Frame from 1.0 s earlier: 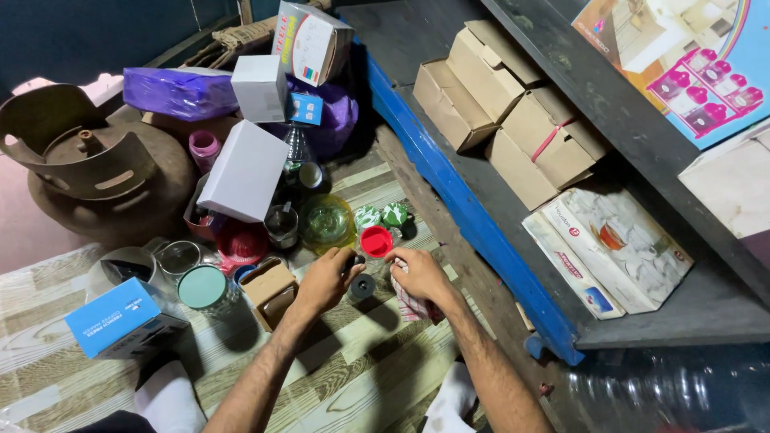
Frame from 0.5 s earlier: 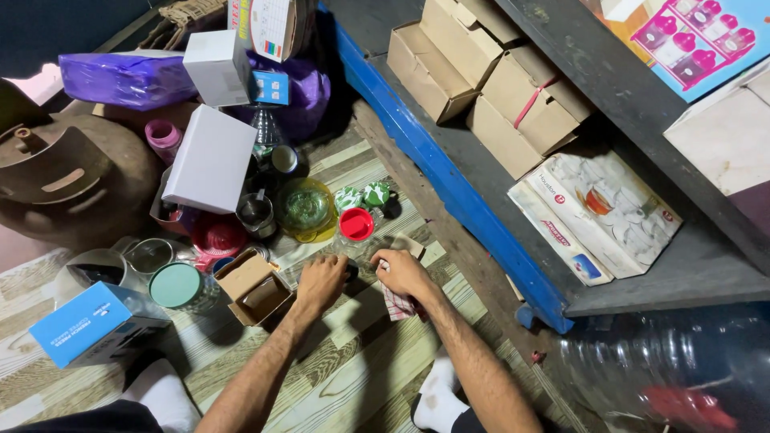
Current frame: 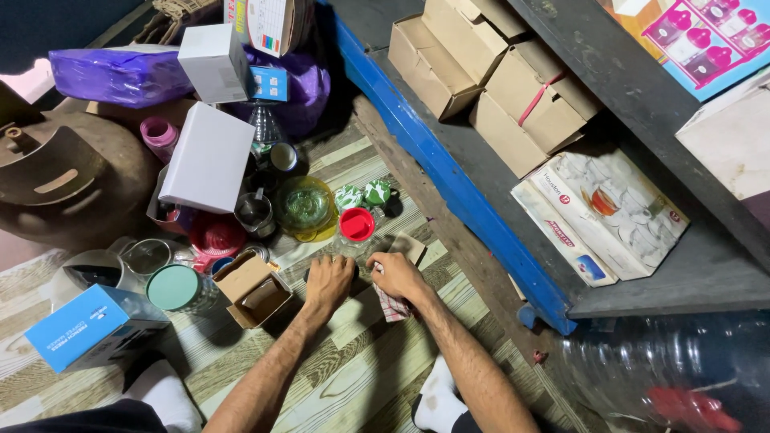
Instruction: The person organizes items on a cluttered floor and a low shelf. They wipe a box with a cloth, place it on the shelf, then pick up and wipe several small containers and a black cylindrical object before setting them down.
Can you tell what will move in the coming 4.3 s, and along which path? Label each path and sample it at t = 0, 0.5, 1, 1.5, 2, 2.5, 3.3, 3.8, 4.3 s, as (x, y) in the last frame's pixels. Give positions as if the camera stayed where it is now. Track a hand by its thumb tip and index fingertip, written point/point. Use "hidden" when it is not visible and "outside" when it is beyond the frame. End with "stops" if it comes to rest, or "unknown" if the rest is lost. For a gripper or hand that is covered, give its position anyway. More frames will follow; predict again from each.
black hand-crank grinder: (353, 273) (353, 273) (353, 274) (359, 273) (375, 265) (417, 264) (473, 233) (469, 184) (428, 170)
red and white checked cloth: (393, 304) (390, 307) (391, 306) (401, 306) (427, 308) (461, 323) (497, 313) (478, 273) (476, 231)
left hand: (344, 273)/(343, 264) (349, 276)/(348, 265) (349, 290)/(349, 251) (348, 271)/(349, 259) (365, 273)/(369, 252) (411, 266)/(412, 234) (465, 267)/(497, 194) (478, 215)/(434, 140) (449, 192)/(429, 166)
right hand: (374, 273)/(370, 264) (369, 278)/(366, 267) (370, 277)/(367, 267) (382, 277)/(380, 266) (402, 282)/(392, 253) (413, 300)/(416, 273) (451, 268)/(463, 247) (446, 223)/(456, 205) (460, 206)/(454, 180)

